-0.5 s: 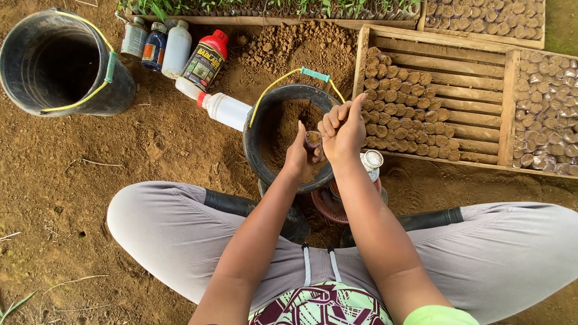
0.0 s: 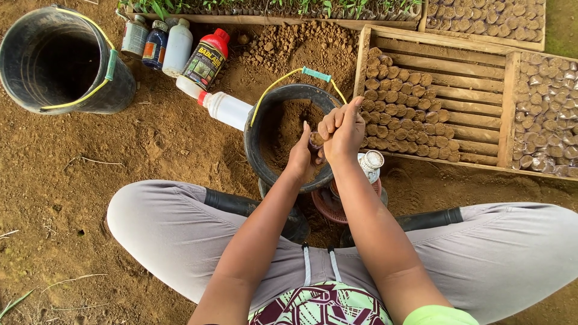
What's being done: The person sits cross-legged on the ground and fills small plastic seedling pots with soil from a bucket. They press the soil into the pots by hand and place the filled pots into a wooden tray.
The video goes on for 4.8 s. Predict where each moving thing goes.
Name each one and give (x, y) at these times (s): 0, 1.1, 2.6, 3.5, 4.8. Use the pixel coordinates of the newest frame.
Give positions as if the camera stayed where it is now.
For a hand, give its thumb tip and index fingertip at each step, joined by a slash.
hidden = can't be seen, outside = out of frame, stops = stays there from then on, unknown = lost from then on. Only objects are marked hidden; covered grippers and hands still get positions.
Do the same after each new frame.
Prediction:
small plastic seedling pot with soil: (316, 141) (315, 140) (305, 135) (300, 130) (297, 131)
left hand: (304, 125)/(323, 131) (306, 124)/(322, 136) (292, 116)/(314, 131) (281, 112)/(305, 128) (277, 114)/(304, 126)
right hand: (363, 100)/(340, 126) (353, 100)/(336, 129) (297, 137)/(299, 123) (294, 138)/(297, 136) (297, 163)/(307, 141)

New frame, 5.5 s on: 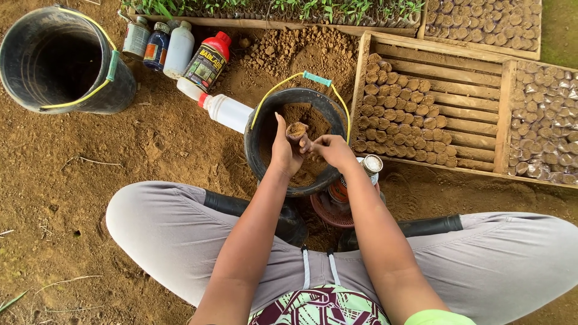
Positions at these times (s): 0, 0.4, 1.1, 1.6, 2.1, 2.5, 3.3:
small plastic seedling pot with soil: (296, 134) (308, 140) (315, 144) (307, 138) (311, 140) hidden hidden
left hand: (272, 115)/(305, 126) (289, 122)/(316, 138) (300, 123)/(320, 143) (288, 114)/(309, 142) (301, 118)/(321, 132) (316, 126)/(325, 150) (322, 134)/(333, 153)
right hand: (313, 146)/(311, 149) (365, 99)/(345, 117) (361, 101)/(343, 131) (311, 118)/(305, 116) (303, 126)/(302, 118) (303, 121)/(311, 113) (313, 117)/(318, 125)

